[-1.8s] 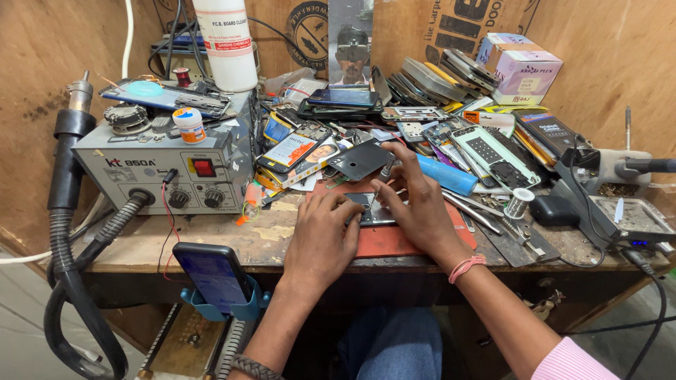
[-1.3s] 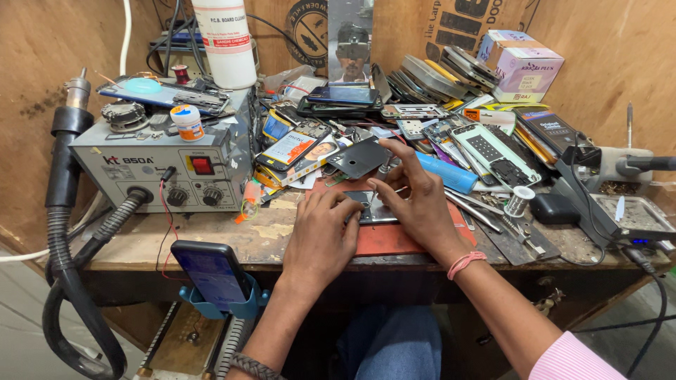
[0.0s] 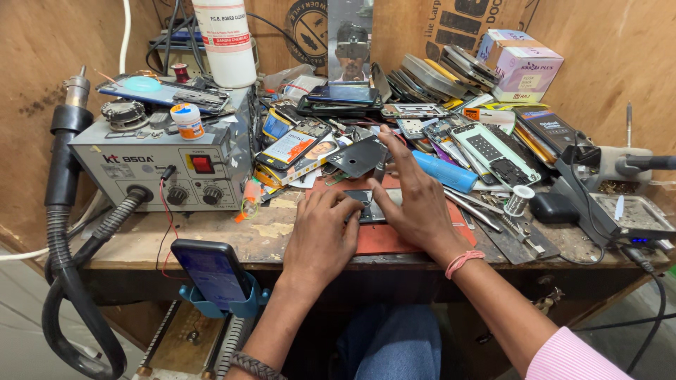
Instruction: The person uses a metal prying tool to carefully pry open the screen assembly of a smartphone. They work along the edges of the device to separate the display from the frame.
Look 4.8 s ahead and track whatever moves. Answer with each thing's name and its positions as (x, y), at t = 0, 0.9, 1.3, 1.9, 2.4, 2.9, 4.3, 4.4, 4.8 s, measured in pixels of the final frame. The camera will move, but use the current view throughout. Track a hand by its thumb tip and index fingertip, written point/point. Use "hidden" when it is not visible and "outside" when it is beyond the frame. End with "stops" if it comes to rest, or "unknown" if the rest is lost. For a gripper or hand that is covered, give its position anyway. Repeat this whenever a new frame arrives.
right hand: (375, 185)/(386, 133) (386, 177)/(392, 131) (392, 175)/(395, 130) (388, 178)/(394, 131) (378, 180)/(392, 134) (383, 178)/(392, 133) (378, 176)/(396, 130) (381, 173)/(400, 130) (382, 175)/(394, 143)

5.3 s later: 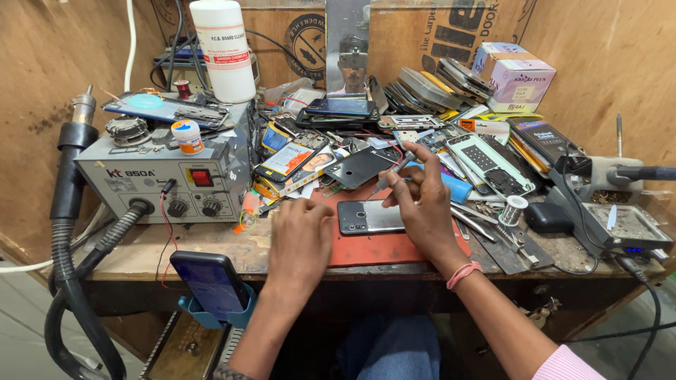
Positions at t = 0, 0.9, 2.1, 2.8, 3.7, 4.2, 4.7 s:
small metal screwdriver-like prying tool: (391, 176) (391, 175) (379, 178) (373, 173) stops
left hand: (327, 220)/(329, 212) (282, 201)/(298, 191) (356, 225)/(358, 215) stops
right hand: (389, 177)/(404, 146) (390, 173)/(403, 141) (380, 178)/(389, 139) (366, 173)/(372, 135) (358, 177)/(365, 137) (362, 178)/(372, 135) (366, 175)/(372, 135)

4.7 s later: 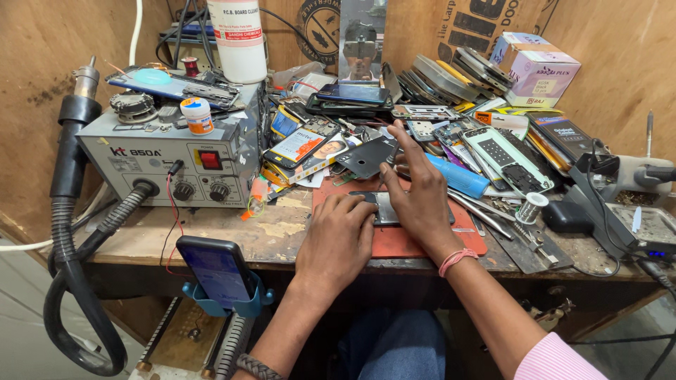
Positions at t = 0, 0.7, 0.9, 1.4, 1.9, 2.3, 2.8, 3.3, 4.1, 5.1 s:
right hand: (383, 168)/(392, 126) (384, 166)/(393, 127) (395, 163)/(396, 126) (383, 172)/(396, 128) (395, 171)/(398, 127) (393, 171)/(399, 127) (389, 171)/(400, 131) (393, 172)/(404, 130) (400, 166)/(405, 129) (399, 172)/(405, 129)

